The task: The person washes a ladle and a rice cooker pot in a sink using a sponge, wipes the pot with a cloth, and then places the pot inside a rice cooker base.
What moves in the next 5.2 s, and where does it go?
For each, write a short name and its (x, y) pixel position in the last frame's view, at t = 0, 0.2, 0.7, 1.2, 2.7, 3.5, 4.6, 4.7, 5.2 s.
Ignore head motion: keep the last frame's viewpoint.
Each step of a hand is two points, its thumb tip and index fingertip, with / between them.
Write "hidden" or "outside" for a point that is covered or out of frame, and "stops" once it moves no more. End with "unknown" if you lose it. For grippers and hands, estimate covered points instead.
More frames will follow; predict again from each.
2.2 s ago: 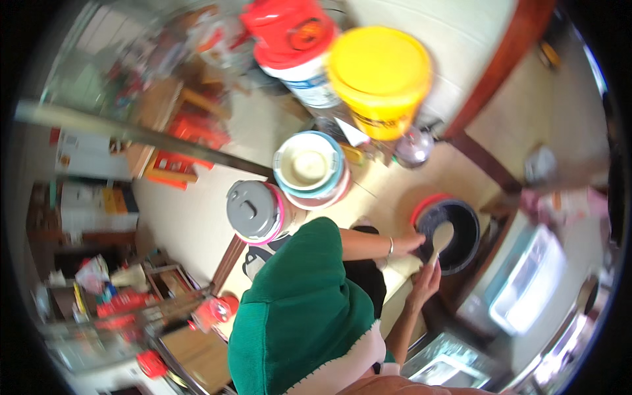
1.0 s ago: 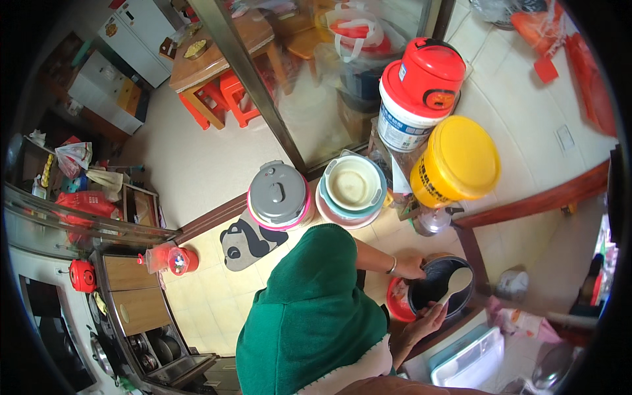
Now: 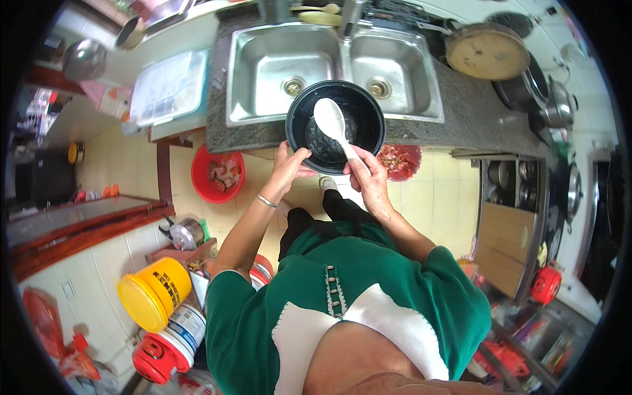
black rice cooker inner pot: (335, 127) (376, 118) (447, 105) (455, 107) stops
white plastic ladle: (337, 132) (377, 129) (456, 122) (448, 110) (206, 184) (213, 183) (189, 177) (187, 171) (186, 144)
left hand: (308, 150)/(299, 143) (348, 133)/(340, 129) (427, 108)/(418, 108) (425, 94)/(412, 98) (203, 176)/(208, 176) (211, 174)/(212, 175) (183, 185)/(195, 184) (181, 181)/(192, 182) (181, 177)/(191, 182)
right hand: (353, 161)/(348, 148) (387, 160)/(384, 147) (453, 149)/(453, 139) (447, 135)/(447, 126) (210, 197)/(206, 187) (218, 193)/(213, 185) (198, 189)/(199, 184) (197, 183)/(197, 179) (203, 154)/(199, 152)

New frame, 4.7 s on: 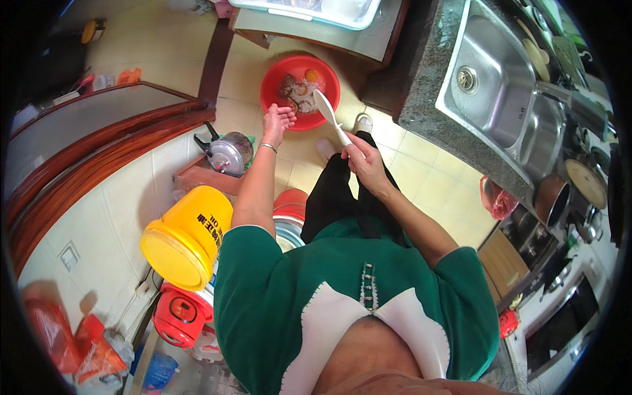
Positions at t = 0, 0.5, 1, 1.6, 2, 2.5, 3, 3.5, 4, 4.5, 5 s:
white plastic ladle: (331, 117) (399, 110) (440, 95) (480, 85) (515, 129) (508, 135) (505, 136) (501, 119) (497, 96) (483, 75) (490, 82)
left hand: (274, 103)/(289, 109) (284, 102)/(297, 113) (284, 81)/(282, 87) (437, 47)/(428, 48) (504, 92)/(496, 89) (555, 129)/(562, 125) (548, 133)/(557, 124) (501, 67)/(496, 73) (494, 83)/(496, 92) (486, 60)/(481, 81) (488, 77)/(490, 87)
right hand: (349, 147)/(342, 134) (426, 149)/(408, 132) (456, 136)/(441, 118) (487, 124)/(474, 108) (511, 153)/(506, 139) (508, 153)/(501, 146) (506, 152)/(499, 148) (503, 137)/(496, 128) (504, 114)/(498, 106) (523, 86)/(532, 79) (524, 65)/(522, 63)

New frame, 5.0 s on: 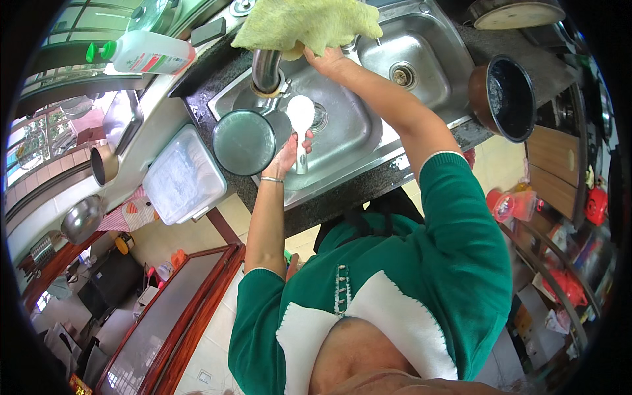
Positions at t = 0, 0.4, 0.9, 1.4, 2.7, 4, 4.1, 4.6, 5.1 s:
white plastic ladle: (300, 125) (304, 120) (303, 133) (308, 131) (304, 134) (301, 131) (297, 128) (302, 135) (290, 115)
yellow loofah sponge: hidden (297, 117) (300, 100) (310, 93) (322, 98) (321, 111) (327, 111) (300, 106) (314, 116)
left hand: (293, 128)/(308, 124) (292, 116)/(307, 117) (291, 120)/(310, 124) (290, 117)/(315, 123) (290, 124)/(310, 131) (296, 131)/(303, 133) (294, 129)/(299, 128) (301, 135)/(306, 135) (285, 116)/(292, 116)
right hand: (307, 52)/(308, 50) (303, 128)/(309, 123) (306, 112)/(309, 104) (309, 98)/(314, 92) (321, 101)/(326, 98) (319, 99)/(320, 99) (325, 99)/(327, 97) (300, 106)/(305, 106) (316, 109)/(318, 104)

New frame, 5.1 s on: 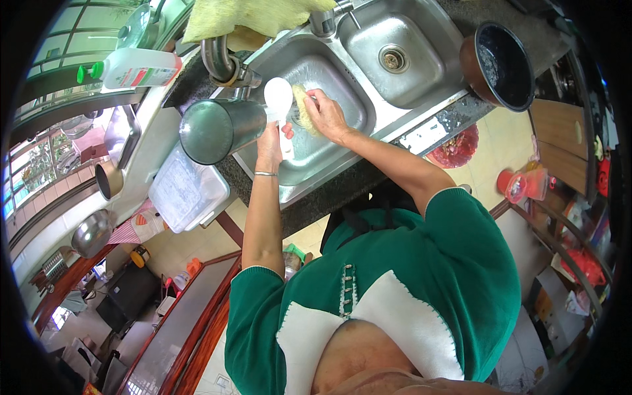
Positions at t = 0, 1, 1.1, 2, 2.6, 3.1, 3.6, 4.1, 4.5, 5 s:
white plastic ladle: (280, 111) (288, 119) (287, 119) (286, 132) (280, 118) (287, 136) (289, 123) (330, 102) (375, 106) (558, 117)
yellow loofah sponge: (303, 108) (283, 87) (281, 87) (317, 105) (336, 116) stops
left hand: (276, 112)/(283, 111) (282, 118)/(292, 124) (281, 118)/(291, 124) (269, 130)/(290, 126) (276, 106)/(286, 106) (280, 132)/(282, 130) (264, 96)/(272, 98) (263, 89)/(272, 100) (316, 123)/(305, 106) (483, 64)/(441, 54)
right hand: (306, 102)/(308, 97) (286, 90)/(293, 90) (286, 89)/(293, 90) (309, 103)/(311, 104) (280, 90)/(275, 107) (298, 142)/(293, 140) (309, 137)/(308, 127) (338, 126)/(340, 120) (381, 127)/(379, 116) (519, 122)/(517, 110)

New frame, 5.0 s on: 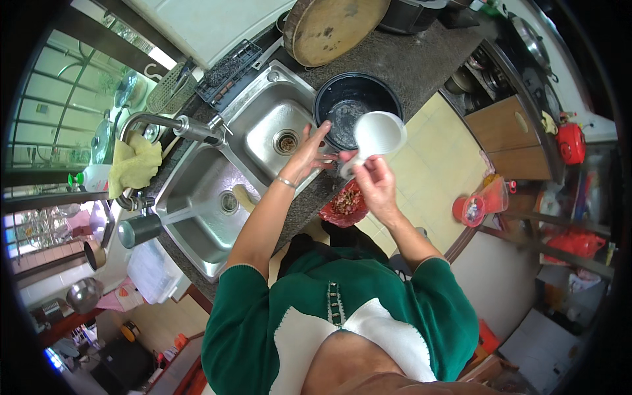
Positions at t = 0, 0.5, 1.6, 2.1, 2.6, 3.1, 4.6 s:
black rice cooker inner pot: (357, 111) (311, 131) (206, 205) (208, 205) (192, 216) (201, 217) (195, 210)
white plastic ladle: (371, 143) (437, 92) (368, 53) (348, 60) stops
yellow loofah sponge: (243, 197) (243, 197) (243, 197) (243, 197) (252, 203) (260, 208) (212, 218)
left hand: (328, 124)/(307, 128) (292, 164)/(297, 158) (219, 226)/(223, 224) (220, 226)/(218, 223) (204, 241)/(195, 235) (209, 240)/(201, 233) (184, 226)/(180, 223)
right hand: (356, 167)/(353, 156) (415, 105)/(414, 98) (364, 62)/(367, 60) (338, 103)/(339, 93) (257, 201)/(256, 193) (254, 194)/(250, 178) (223, 226)/(223, 220)

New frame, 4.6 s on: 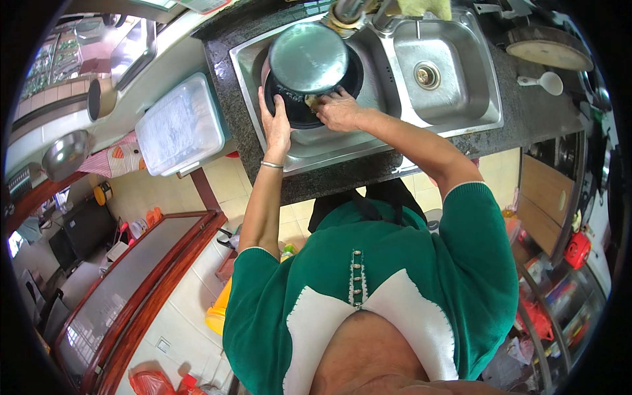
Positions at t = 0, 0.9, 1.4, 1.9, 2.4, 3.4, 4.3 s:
black rice cooker inner pot: (313, 84) (329, 100) (331, 98) (320, 102) (333, 97) (327, 90) (321, 92)
yellow loofah sponge: (313, 102) (327, 105) (291, 109) (325, 99) (326, 106) (327, 120) (316, 110)
left hand: (277, 95)/(264, 89) (299, 117)/(282, 106) (300, 123)/(295, 108) (287, 124)/(275, 96) (297, 107)/(279, 96) (297, 100)/(280, 76) (292, 117)/(283, 100)
right hand: (321, 117)/(319, 109) (326, 123)/(329, 113) (293, 107)/(284, 94) (332, 114)/(331, 110) (298, 116)/(293, 117) (337, 128)/(328, 122) (322, 127)/(327, 123)

